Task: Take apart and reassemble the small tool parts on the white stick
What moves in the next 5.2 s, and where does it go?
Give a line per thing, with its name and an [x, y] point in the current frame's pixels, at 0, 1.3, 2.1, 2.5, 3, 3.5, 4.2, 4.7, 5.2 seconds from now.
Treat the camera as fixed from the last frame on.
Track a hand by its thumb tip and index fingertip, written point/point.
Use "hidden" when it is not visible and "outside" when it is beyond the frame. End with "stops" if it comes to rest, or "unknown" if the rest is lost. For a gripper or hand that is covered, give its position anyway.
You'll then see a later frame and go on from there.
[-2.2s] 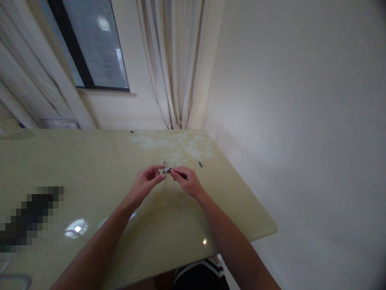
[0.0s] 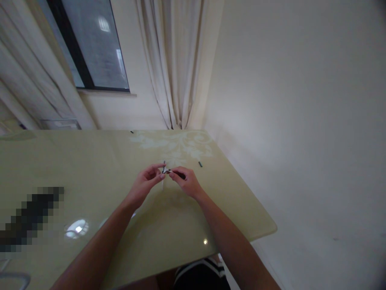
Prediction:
black and silver razor handle: [175, 173] [208, 161] [210, 166] stops
small black razor head piece: [163, 171] [205, 156] stops
green razor blade cartridge: [200, 164] [200, 164] [200, 164] [197, 165] [178, 184] [169, 173] [175, 176] [162, 167] [161, 169]
white toothbrush: [163, 180] [162, 175] [188, 155] [211, 154] [193, 156] [177, 165] [183, 164] [180, 166] [173, 174]
left hand: [166, 174]/[165, 166] [164, 183]/[158, 189] [181, 176]/[178, 184] [197, 168]/[195, 162] [180, 185]/[178, 179] [171, 177]/[166, 168] [175, 179]/[172, 169] [165, 170]/[164, 163] [163, 170]/[163, 163]
right hand: [169, 174]/[167, 174] [207, 161]/[207, 163] [182, 158]/[178, 166] [208, 153]/[203, 159] [190, 157]/[185, 165] [171, 172]/[173, 176] [175, 170]/[178, 174] [179, 164]/[174, 170] [174, 171]/[170, 176]

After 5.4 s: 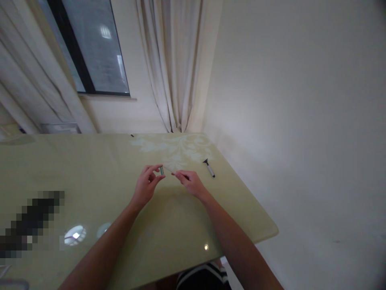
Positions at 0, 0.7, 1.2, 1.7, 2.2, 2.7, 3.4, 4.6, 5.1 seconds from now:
right hand: [175, 174]/[170, 178] [174, 175]/[169, 178] [175, 174]/[172, 176] [175, 174]/[173, 178] [174, 175]/[173, 181] [174, 176]/[174, 182] [175, 174]/[175, 182] stops

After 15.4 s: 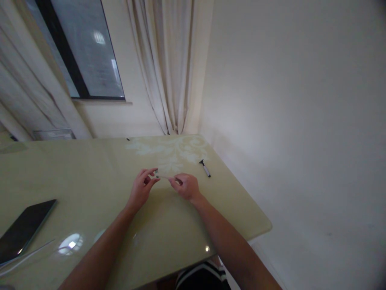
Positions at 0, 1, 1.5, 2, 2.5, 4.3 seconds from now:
green razor blade cartridge: [157, 173] [157, 173] [158, 172] [163, 180] hidden [194, 168]
white toothbrush: [169, 179] [169, 180] [173, 172] [207, 154] [212, 165] [215, 169]
left hand: [159, 177]/[158, 170] [159, 177]/[158, 169] [159, 177]/[159, 170] [165, 183]/[163, 177] [184, 178]/[181, 177] [175, 194]/[177, 190]
right hand: [171, 177]/[176, 183] [171, 177]/[176, 185] [171, 175]/[177, 184] [206, 152]/[203, 155] [212, 165]/[210, 167] [154, 192]/[157, 193]

